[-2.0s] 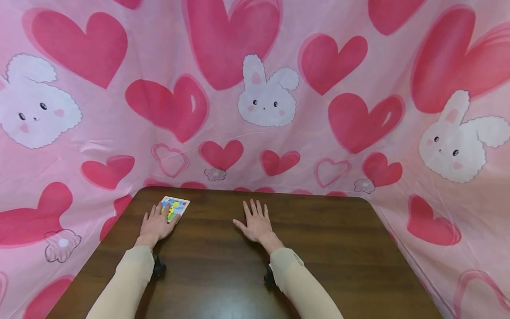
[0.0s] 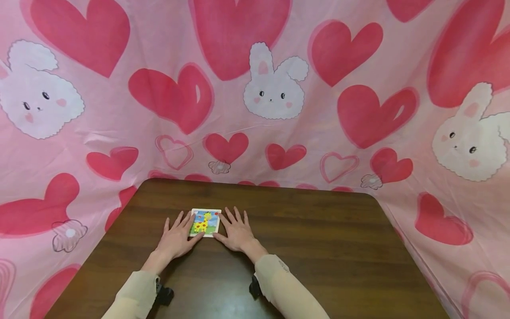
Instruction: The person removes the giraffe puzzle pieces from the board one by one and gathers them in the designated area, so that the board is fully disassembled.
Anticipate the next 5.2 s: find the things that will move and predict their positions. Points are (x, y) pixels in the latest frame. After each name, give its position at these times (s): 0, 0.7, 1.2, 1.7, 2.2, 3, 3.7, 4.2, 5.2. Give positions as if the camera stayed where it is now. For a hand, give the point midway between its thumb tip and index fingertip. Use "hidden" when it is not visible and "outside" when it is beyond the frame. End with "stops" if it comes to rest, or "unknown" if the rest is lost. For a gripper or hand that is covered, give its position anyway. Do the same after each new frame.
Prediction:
giraffe puzzle board: (205, 222) (221, 226) stops
blue and white sky puzzle piece: (198, 214) (214, 217) stops
yellow giraffe head puzzle piece: (207, 215) (224, 217) stops
blue puzzle piece with red sun: (215, 215) (233, 218) stops
left hand: (197, 226) (213, 229) stops
right hand: (214, 226) (233, 229) (235, 228) (220, 220) (216, 220) stops

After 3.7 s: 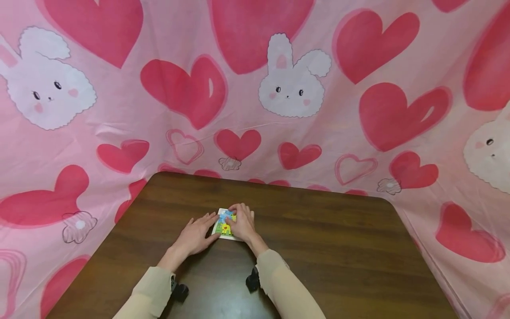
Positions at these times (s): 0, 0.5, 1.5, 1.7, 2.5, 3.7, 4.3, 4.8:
blue and white sky puzzle piece: (223, 214) (223, 214) (225, 214) (227, 215) (228, 216) (234, 210) (254, 207) (270, 205)
right hand: (225, 216) (224, 216) (225, 217) (225, 217) (225, 220) (235, 212) (255, 207) (272, 206)

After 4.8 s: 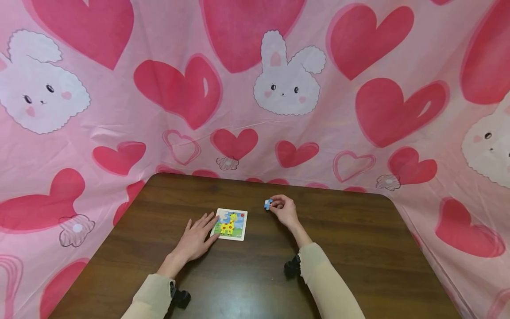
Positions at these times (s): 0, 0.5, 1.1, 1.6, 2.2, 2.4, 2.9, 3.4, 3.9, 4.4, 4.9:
right hand: (270, 205) (276, 206) (272, 207) (244, 213) (229, 218) stops

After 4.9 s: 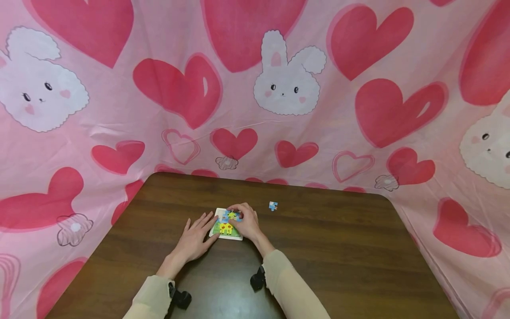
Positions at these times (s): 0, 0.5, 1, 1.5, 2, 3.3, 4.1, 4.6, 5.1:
yellow giraffe head puzzle piece: (231, 215) (231, 215) (231, 214) (233, 211) (234, 211) (251, 207) (274, 206) (286, 206) (295, 206)
right hand: (226, 217) (227, 216) (228, 217) (230, 214) (231, 213) (249, 208) (274, 208) (286, 208) (295, 207)

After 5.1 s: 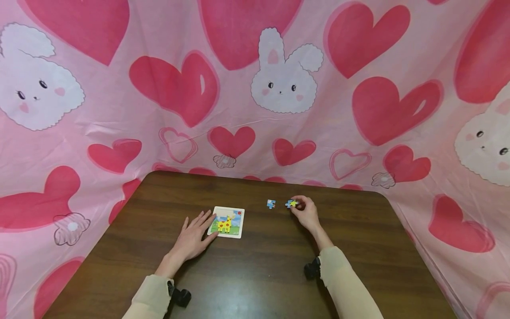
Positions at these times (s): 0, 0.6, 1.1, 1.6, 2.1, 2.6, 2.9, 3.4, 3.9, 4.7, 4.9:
right hand: (293, 205) (296, 206) (297, 207) (299, 204) (278, 205) (252, 212) (240, 216) (233, 221) stops

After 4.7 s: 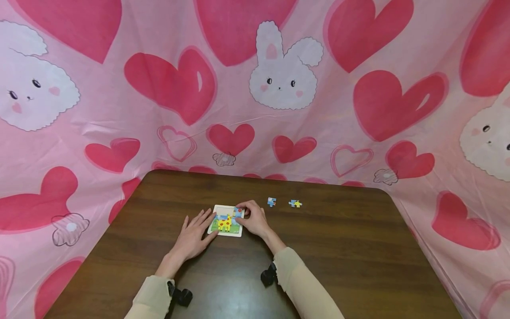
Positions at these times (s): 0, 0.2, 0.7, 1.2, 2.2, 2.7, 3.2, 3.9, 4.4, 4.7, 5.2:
blue puzzle piece with red sun: (237, 212) (237, 212) (237, 212) (236, 211) (237, 211) (241, 209) (255, 203) (285, 204) (315, 202) stops
right hand: (235, 216) (234, 215) (234, 215) (235, 214) (235, 214) (240, 209) (255, 203) (287, 204) (317, 201) (319, 202) (321, 202)

